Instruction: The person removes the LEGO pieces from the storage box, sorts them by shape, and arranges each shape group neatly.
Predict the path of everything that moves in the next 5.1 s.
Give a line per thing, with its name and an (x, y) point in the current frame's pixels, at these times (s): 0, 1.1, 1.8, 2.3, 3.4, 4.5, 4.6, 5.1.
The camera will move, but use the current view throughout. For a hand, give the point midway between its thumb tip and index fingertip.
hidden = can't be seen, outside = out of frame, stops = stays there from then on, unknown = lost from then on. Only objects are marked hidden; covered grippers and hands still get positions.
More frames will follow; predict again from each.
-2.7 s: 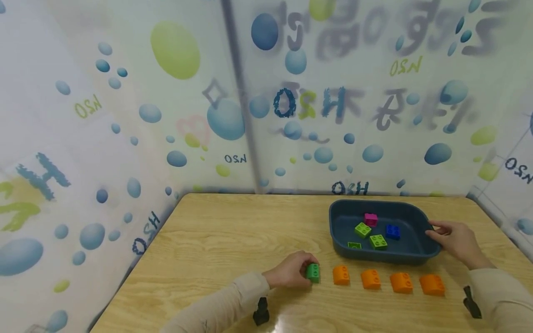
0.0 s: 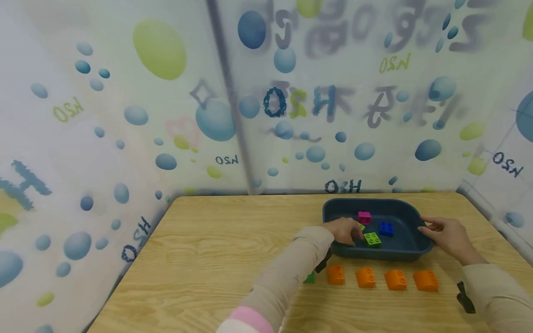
lime green flat LEGO plate: hidden (356, 243) (358, 239) (358, 239) (357, 239) (378, 250) (385, 258) (405, 301)
left hand: (355, 243) (356, 245) (357, 243) (359, 243) (356, 242) (379, 253) (387, 262) (407, 306)

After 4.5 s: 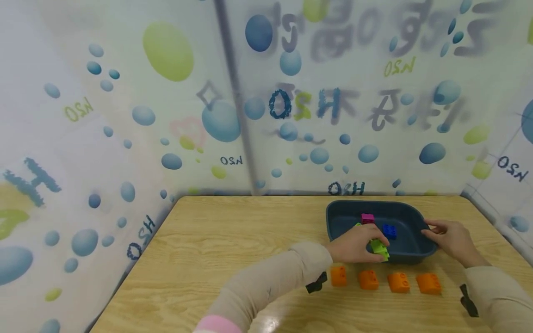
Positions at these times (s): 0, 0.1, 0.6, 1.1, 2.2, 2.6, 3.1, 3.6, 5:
lime green flat LEGO plate: (381, 252) (388, 260) (409, 303) (423, 323) (431, 324) (440, 323) (447, 321) (450, 321) (446, 317)
left hand: (383, 255) (390, 263) (410, 308) (425, 329) (426, 325) (435, 325) (445, 326) (447, 324) (444, 319)

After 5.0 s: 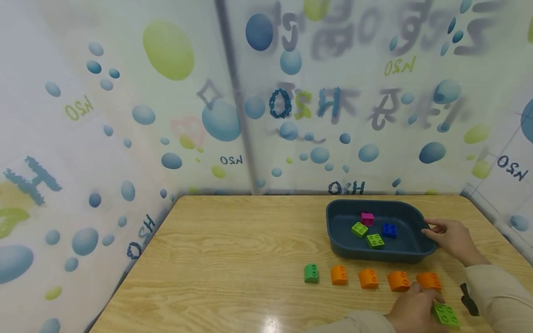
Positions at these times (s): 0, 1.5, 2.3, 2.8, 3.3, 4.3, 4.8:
lime green flat LEGO plate: (375, 240) (376, 240) (374, 239) (375, 241) (376, 236) (393, 265) (421, 315)
left hand: (445, 317) (379, 237) (373, 239) (374, 240) (376, 237) (395, 268) (422, 317)

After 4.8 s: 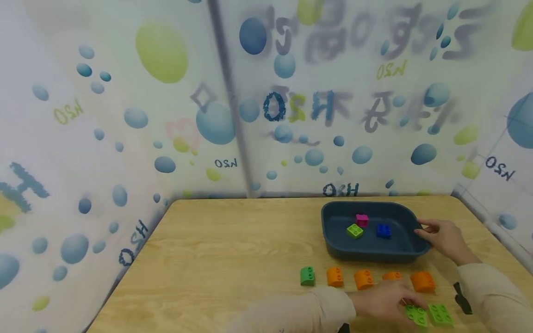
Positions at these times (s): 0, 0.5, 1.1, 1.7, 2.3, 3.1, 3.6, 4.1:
left hand: (417, 317) (417, 327) (413, 318) (409, 317) (408, 317) (409, 319) (406, 315) (391, 301)

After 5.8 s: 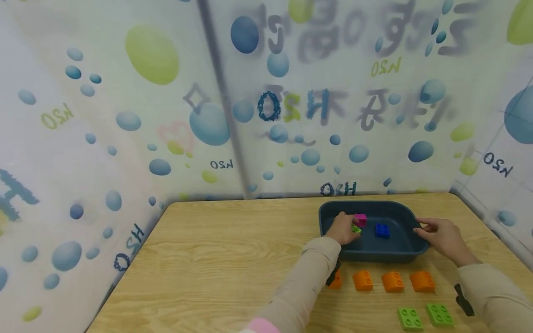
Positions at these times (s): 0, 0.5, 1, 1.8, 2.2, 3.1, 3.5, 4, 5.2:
lime green flat LEGO plate: (355, 229) (356, 233) (360, 232) (361, 240) (362, 241) (376, 301) (374, 316) (374, 318) (378, 320)
left hand: (355, 230) (355, 233) (357, 233) (361, 241) (363, 244) (377, 304) (375, 316) stops

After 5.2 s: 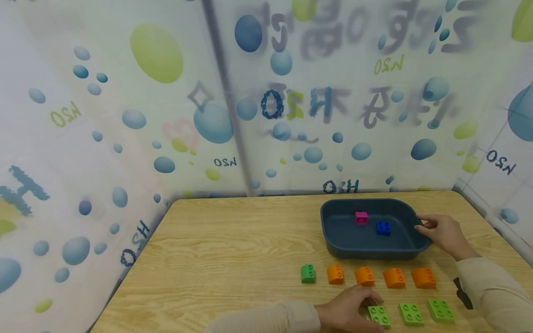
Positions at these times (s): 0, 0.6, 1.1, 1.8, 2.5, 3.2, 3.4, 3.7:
blue square LEGO brick: (383, 228) (383, 228) (383, 228) (383, 226) (383, 230) (381, 240) (380, 240) (377, 231)
left hand: (378, 314) (369, 286) (380, 231) (386, 226) (385, 232) (378, 240) (376, 240) (374, 231)

